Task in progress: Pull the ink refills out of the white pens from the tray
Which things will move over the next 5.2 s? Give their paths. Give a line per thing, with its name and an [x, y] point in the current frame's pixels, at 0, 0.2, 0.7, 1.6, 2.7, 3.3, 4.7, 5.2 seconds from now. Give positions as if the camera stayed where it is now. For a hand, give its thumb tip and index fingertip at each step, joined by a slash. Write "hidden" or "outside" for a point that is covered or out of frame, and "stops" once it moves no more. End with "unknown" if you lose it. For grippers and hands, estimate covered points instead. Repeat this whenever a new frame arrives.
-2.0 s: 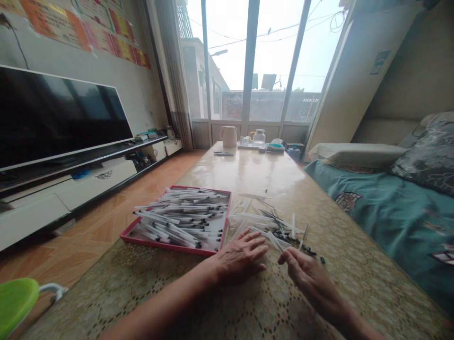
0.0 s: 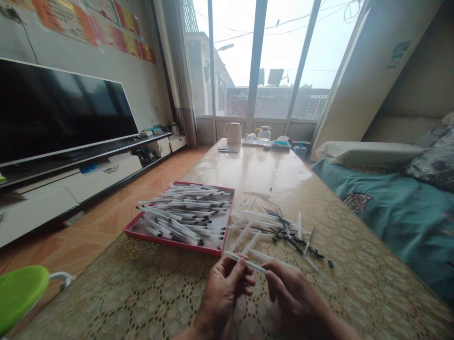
white pen: [248, 263] [246, 259] [247, 259] [250, 253] stops
left hand: [247, 260]/[247, 261] [240, 253]/[238, 255] [241, 251]/[238, 256] [246, 249]/[242, 251] [246, 250]/[243, 250] [244, 249]/[241, 250] outside/[276, 314] [190, 202]/[193, 204]
right hand: [267, 275]/[267, 290] [276, 263]/[276, 286] [274, 266]/[275, 283] [274, 261]/[274, 269] [274, 263]/[274, 268] [275, 258]/[275, 266] [297, 241]/[296, 240] [295, 243]/[293, 243]

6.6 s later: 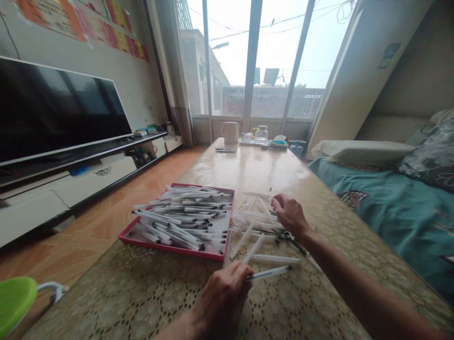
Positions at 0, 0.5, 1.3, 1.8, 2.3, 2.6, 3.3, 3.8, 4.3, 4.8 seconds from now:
white pen: [265, 275] [264, 284] [292, 276] [279, 264] [262, 276] [260, 276] [252, 265] stops
left hand: [250, 282]/[255, 284] [258, 289]/[255, 285] [246, 277]/[239, 306] [241, 264]/[245, 242] [263, 275]/[263, 274] [259, 271]/[258, 272] [246, 260]/[243, 264] stops
right hand: [272, 201]/[270, 205] [277, 289]/[280, 298] [289, 282]/[299, 291] [284, 273]/[281, 275] [269, 287]/[272, 297] [275, 285]/[273, 295] [283, 276]/[280, 277] [286, 271]/[286, 287] [285, 274]/[282, 279] [285, 274]/[288, 289]

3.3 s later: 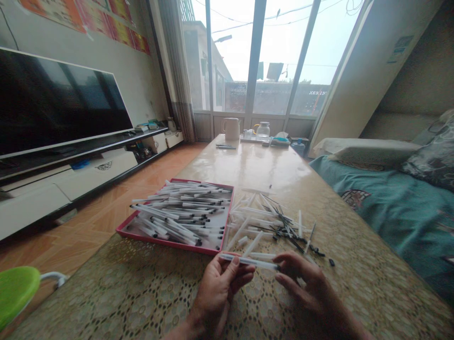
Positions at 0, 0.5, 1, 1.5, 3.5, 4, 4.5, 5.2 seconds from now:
white pen: [248, 262] [249, 262] [250, 261] [249, 261] [245, 241] stops
white pen: hidden hidden hidden hidden hidden hidden [152, 226] [253, 274]
left hand: [241, 256]/[239, 260] [242, 256]/[240, 259] [243, 257]/[240, 259] [243, 256]/[240, 258] [155, 208]/[159, 212] [156, 210]/[163, 212] [161, 208]/[163, 210] [266, 282]/[259, 271]
right hand: [279, 273]/[276, 274] [282, 268]/[281, 284] [281, 271]/[278, 276] [281, 271]/[284, 286] [302, 242]/[300, 237] [300, 246]/[297, 244] [302, 246]/[299, 243] [272, 291]/[274, 295]

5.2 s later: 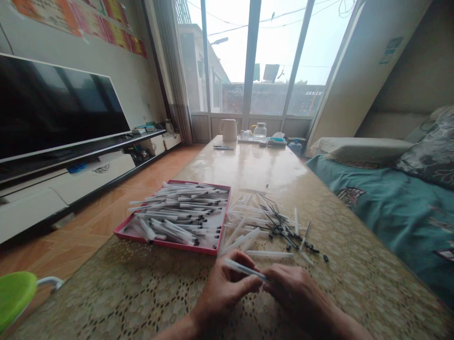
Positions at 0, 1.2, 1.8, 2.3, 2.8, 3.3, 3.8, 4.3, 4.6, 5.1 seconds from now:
white pen: [248, 271] [256, 282] [290, 254] [267, 261] [247, 255] stops
translucent pen cap: hidden hidden [228, 269] [258, 263] stops
left hand: [260, 278]/[254, 267] [252, 276]/[245, 302] [242, 254]/[234, 286] [252, 270]/[249, 243] [241, 255]/[239, 254] [238, 253]/[236, 254] stops
right hand: [267, 287]/[269, 291] [260, 292]/[271, 295] [282, 262]/[290, 271] [268, 269]/[270, 279] [282, 259]/[281, 280] [277, 264]/[276, 272] [276, 263]/[274, 270] [277, 262]/[277, 276] [277, 262]/[275, 273] [275, 262]/[271, 268]

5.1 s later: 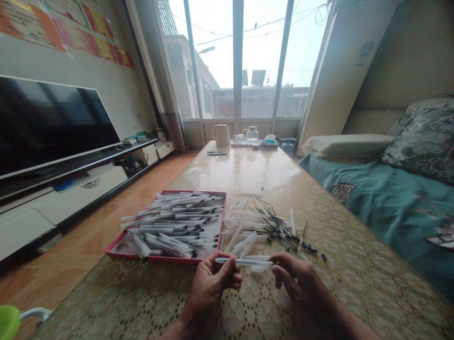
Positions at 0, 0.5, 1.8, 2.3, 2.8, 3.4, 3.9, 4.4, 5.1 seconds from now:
white pen: [245, 263] [245, 262] [233, 242] stops
white pen: hidden hidden hidden hidden [173, 207] [254, 270] [261, 293] [268, 294] [257, 278]
left hand: [238, 260]/[234, 263] [237, 260]/[234, 263] [238, 258]/[223, 228] [207, 255]/[216, 251] [182, 213]/[184, 212] [230, 269]/[236, 273] [252, 301]/[257, 295] [246, 288]/[239, 316] [253, 288]/[251, 270]
right hand: [275, 267]/[272, 273] [273, 266]/[275, 268] [282, 242]/[275, 235] [285, 247]/[281, 237] [285, 246]/[281, 237] [290, 257]/[286, 244] [268, 298]/[275, 306] [273, 297]/[286, 298] [263, 284]/[265, 292]

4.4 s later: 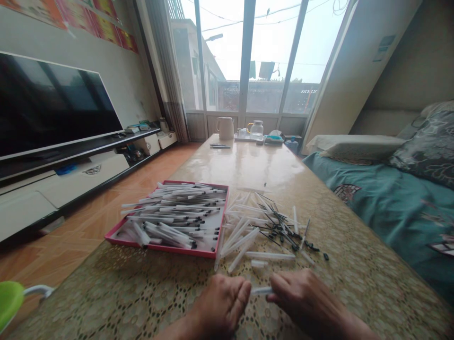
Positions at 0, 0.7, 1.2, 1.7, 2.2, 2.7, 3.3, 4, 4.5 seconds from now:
white pen: [268, 290] [257, 274] [249, 264] [246, 262] [246, 262] [246, 262] [246, 262] [246, 259] [244, 258]
left hand: [246, 283]/[238, 310] [254, 284]/[252, 265] [237, 263]/[236, 261] [234, 260]/[233, 260] stops
right hand: [273, 293]/[285, 295] [263, 279]/[264, 287] [285, 265]/[287, 287] [277, 271]/[274, 276] [280, 268]/[282, 287] [276, 271]/[274, 271] [276, 269]/[274, 270] [278, 266]/[278, 269] [278, 266]/[272, 266]

